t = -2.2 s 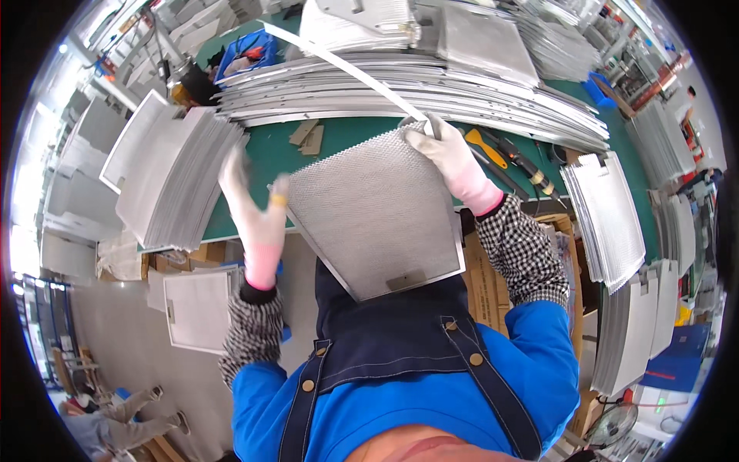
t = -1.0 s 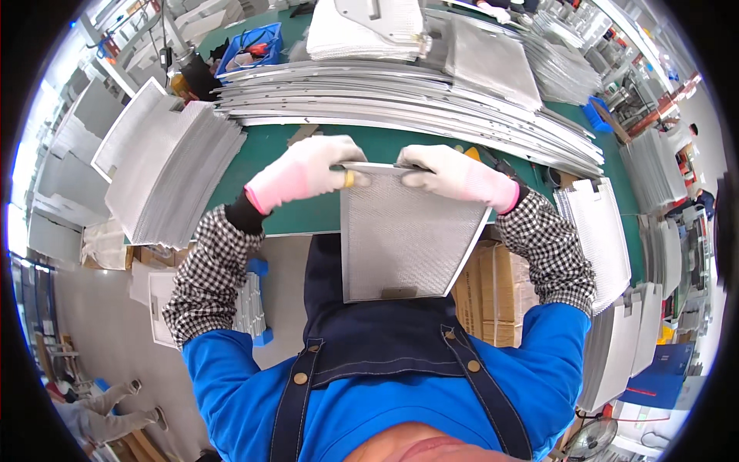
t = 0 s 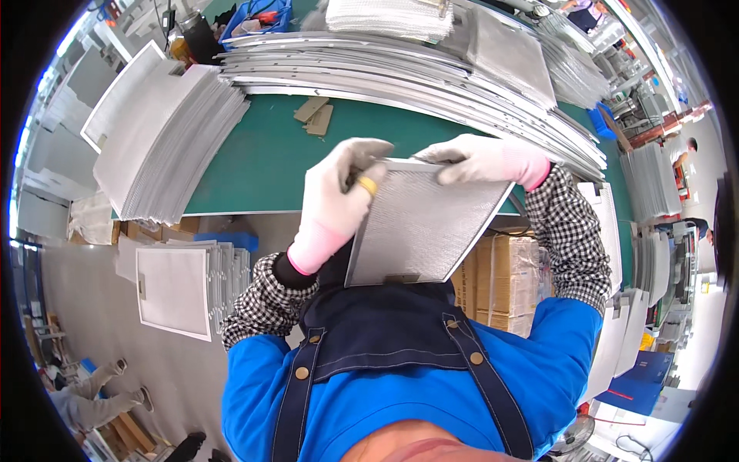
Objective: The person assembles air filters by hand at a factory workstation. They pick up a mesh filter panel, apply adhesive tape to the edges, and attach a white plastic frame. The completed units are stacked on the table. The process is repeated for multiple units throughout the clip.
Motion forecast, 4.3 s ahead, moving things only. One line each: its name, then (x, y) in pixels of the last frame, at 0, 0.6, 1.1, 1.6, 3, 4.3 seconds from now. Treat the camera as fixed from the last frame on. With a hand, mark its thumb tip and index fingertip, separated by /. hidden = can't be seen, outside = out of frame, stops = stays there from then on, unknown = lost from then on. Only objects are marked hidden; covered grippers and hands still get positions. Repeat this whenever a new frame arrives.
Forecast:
metal-framed mesh filter panel: (425, 222) (410, 218) (425, 230) (413, 146) (371, 117) (311, 107)
small black-handled hammer: (507, 181) (507, 181) (507, 181) (507, 181) (491, 172) (521, 50)
left hand: (381, 169)/(383, 147) (338, 159)/(334, 142) (364, 152)/(368, 152) outside/(388, 9) (441, 107)/(420, 78) (438, 101)/(421, 79)
right hand: (438, 183)/(413, 162) (369, 169)/(384, 152) (396, 188)/(411, 160) (645, 206)/(655, 205) (473, 162)/(477, 157) (494, 81)/(490, 57)

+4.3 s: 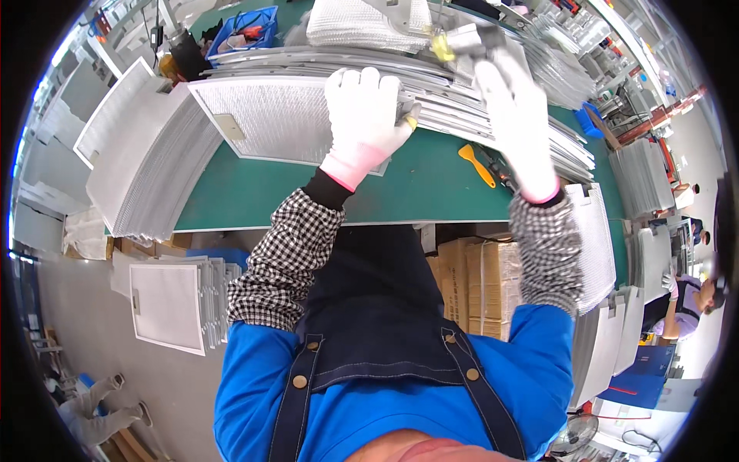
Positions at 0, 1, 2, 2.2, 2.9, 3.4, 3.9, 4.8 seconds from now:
metal-framed mesh filter panel: (289, 121) (291, 116) (302, 111) (297, 112) (303, 108) (307, 106) (304, 108) (292, 121)
small black-handled hammer: (483, 49) (465, 158) (468, 175) stops
orange power screwdriver with grey screw feeder: hidden hidden outside (405, 3) (502, 43) (528, 50) (524, 44) (419, 38)
left hand: (414, 109)/(395, 88) (411, 112)/(396, 100) (425, 116)/(419, 90) (420, 121)/(417, 89) (424, 127)/(421, 120) (431, 126)/(428, 112) (430, 135)/(423, 127) (425, 124)/(406, 87)
right hand: (465, 85)/(460, 61) (458, 158)/(454, 135) unknown

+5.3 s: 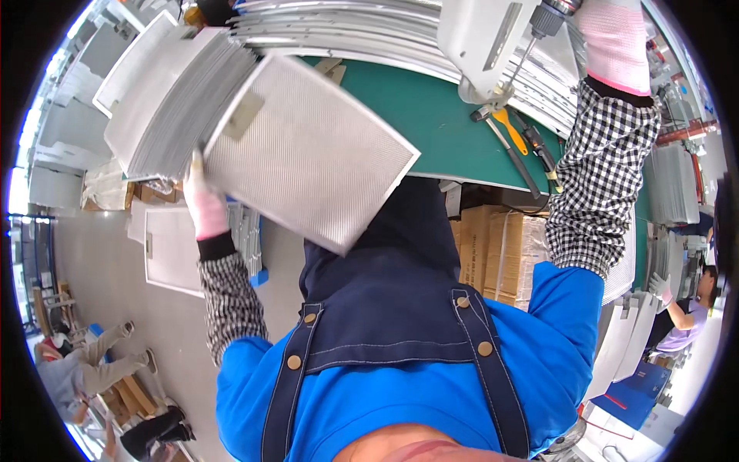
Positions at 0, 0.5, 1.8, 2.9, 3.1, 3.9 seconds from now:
metal-framed mesh filter panel: (306, 152) (402, 167) (424, 201) (98, 223) (139, 277) (177, 255)
left hand: (189, 154)/(201, 144) (334, 111)/(352, 96) (374, 167)/(380, 150) (111, 296)/(112, 285) (141, 328)/(146, 325) (81, 254)/(74, 267)

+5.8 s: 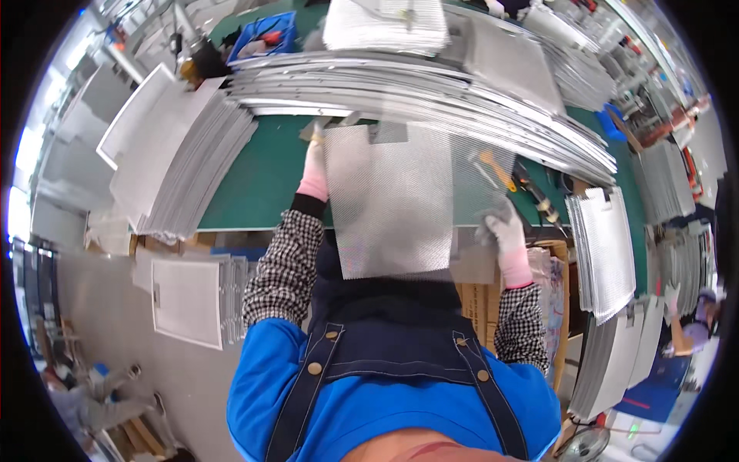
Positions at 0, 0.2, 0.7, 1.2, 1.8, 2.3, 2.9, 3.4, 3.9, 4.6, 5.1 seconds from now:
notched dense grey mesh sheet: (387, 202) (386, 213) (388, 213) (394, 210) (390, 215) (367, 214) (390, 211) (387, 214) (389, 215) (393, 209) (387, 209)
thin see-through mesh sheet: (448, 196) (391, 233) (390, 226) (393, 212) (390, 218) (365, 215) (388, 212) (387, 217) (389, 217) (393, 210) (386, 211)
notched corrugated silver mesh sheet: (385, 28) (385, 28) (385, 28) (385, 28) (339, 28) (368, 10) (403, 34) (391, 228) (390, 218) (395, 208) (389, 208)
thin see-through mesh sheet: (512, 64) (512, 64) (512, 64) (512, 64) (512, 64) (512, 64) (512, 64) (512, 64) (512, 64) (512, 64) (547, 63)
left hand: (312, 122)/(348, 117) (312, 124)/(358, 122) (315, 134)/(351, 128) (321, 133)/(354, 128) (318, 140)/(350, 134) (325, 135)/(352, 131) (322, 134)/(348, 127) (316, 131)/(357, 129) (310, 136)/(356, 129) (317, 138)/(340, 130) (312, 132)/(343, 125)
right hand: (495, 213)/(497, 192) (449, 229)/(442, 206) (452, 222)/(449, 205) (412, 4)/outside (411, 1)/outside (403, 2)/outside (430, 33)/(428, 18) (447, 242)/(443, 226) (447, 239)/(443, 224) (533, 84)/(555, 83) (585, 103)/(580, 92)

